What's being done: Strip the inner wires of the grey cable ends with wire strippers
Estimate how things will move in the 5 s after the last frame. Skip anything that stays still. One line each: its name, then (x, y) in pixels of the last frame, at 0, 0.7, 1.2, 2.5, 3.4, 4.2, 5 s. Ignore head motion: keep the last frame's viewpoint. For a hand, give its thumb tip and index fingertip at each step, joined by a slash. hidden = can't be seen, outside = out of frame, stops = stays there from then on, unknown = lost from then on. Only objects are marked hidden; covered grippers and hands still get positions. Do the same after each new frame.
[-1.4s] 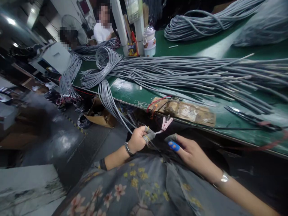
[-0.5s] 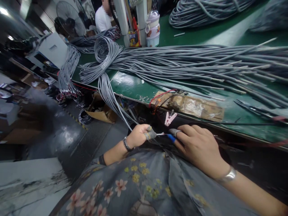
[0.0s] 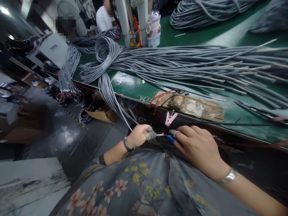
grey cable: (128, 125) (129, 124) (129, 125) (132, 123) (132, 122) (132, 121) (132, 123)
black-handled wire snips: (261, 113) (261, 113) (261, 113) (261, 113) (261, 113) (263, 111) (189, 144)
left hand: (161, 137)/(152, 136) (164, 142)/(154, 141) (159, 142)/(157, 143) (160, 139)/(159, 139) (163, 137)/(161, 139) (162, 139)/(161, 140) (163, 138)/(163, 137)
right hand: (174, 135)/(176, 139) (168, 136)/(170, 143) (166, 137)/(171, 145) (171, 136)/(169, 142) (174, 136)/(174, 142) (247, 113)/(248, 118) (190, 148)/(189, 147)

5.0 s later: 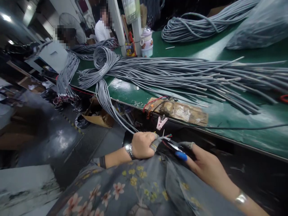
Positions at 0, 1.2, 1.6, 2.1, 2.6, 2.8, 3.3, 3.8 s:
black-handled wire snips: (178, 148) (172, 138) (170, 134) (165, 128) (163, 135) stops
left hand: (156, 142)/(156, 141) (156, 143)/(156, 139) (161, 142)/(158, 139) (152, 129)/(148, 134) (151, 131)/(147, 135) (152, 131)/(147, 136) stops
right hand: (179, 151)/(179, 150) (161, 136)/(164, 137) (160, 137)/(164, 137) (162, 130)/(160, 131) (163, 137)/(163, 135) stops

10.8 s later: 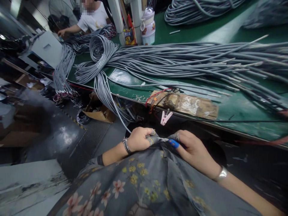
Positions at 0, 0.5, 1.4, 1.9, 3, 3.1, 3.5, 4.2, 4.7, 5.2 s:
left hand: (157, 140)/(156, 141) (161, 140)/(157, 141) (163, 140)/(160, 140) (165, 139)/(161, 139) (159, 137)/(156, 138) (162, 137)/(158, 137) (161, 137)/(158, 138) stops
right hand: (170, 139)/(172, 145) (179, 134)/(179, 139) (169, 136)/(170, 144) (175, 135)/(173, 138) (172, 137)/(173, 141) (166, 140)/(168, 141) (178, 134)/(174, 140) (173, 137)/(176, 139) (173, 138)/(176, 141) (170, 136)/(172, 142)

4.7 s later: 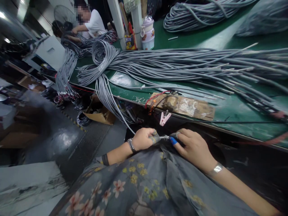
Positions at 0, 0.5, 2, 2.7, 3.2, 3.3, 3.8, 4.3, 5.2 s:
grey cable: (128, 126) (128, 126) (131, 123) (129, 119) (130, 122) (129, 123) (129, 122) (128, 123) (126, 118)
left hand: (158, 140)/(156, 141) (160, 140)/(157, 141) (167, 143)/(158, 141) (157, 131)/(155, 133) (161, 140)/(154, 141) (161, 141)/(154, 142) (161, 148)/(158, 148) (158, 152)/(156, 148) (161, 131)/(157, 128)
right hand: (172, 138)/(175, 142) (169, 136)/(172, 143) (172, 127)/(172, 134) (163, 137)/(167, 142) (162, 140)/(159, 142) (162, 140)/(162, 143) (174, 128)/(178, 141) (168, 129)/(175, 136) (166, 109)/(163, 119)

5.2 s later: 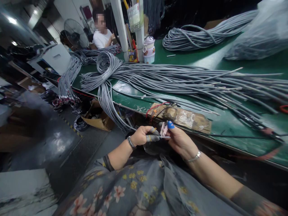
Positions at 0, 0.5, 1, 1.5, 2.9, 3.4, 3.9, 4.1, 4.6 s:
grey cable: (128, 126) (128, 126) (126, 126) (128, 125) (122, 133) (123, 132) (125, 129) (125, 131) (128, 130)
left hand: (162, 141)/(158, 137) (159, 147)/(157, 144) (157, 142)/(155, 139) (162, 142)/(158, 139) (153, 148)/(149, 147) (157, 151)/(150, 149) (158, 151)/(154, 148) (157, 149)/(153, 147) (161, 157)/(157, 152)
right hand: (167, 120)/(163, 129) (172, 123)/(167, 132) (167, 122)/(165, 133) (166, 122)/(161, 129) (170, 146)/(174, 149) (165, 148)/(171, 154) (166, 150)/(171, 157) (169, 147)/(170, 148) (164, 149)/(169, 158)

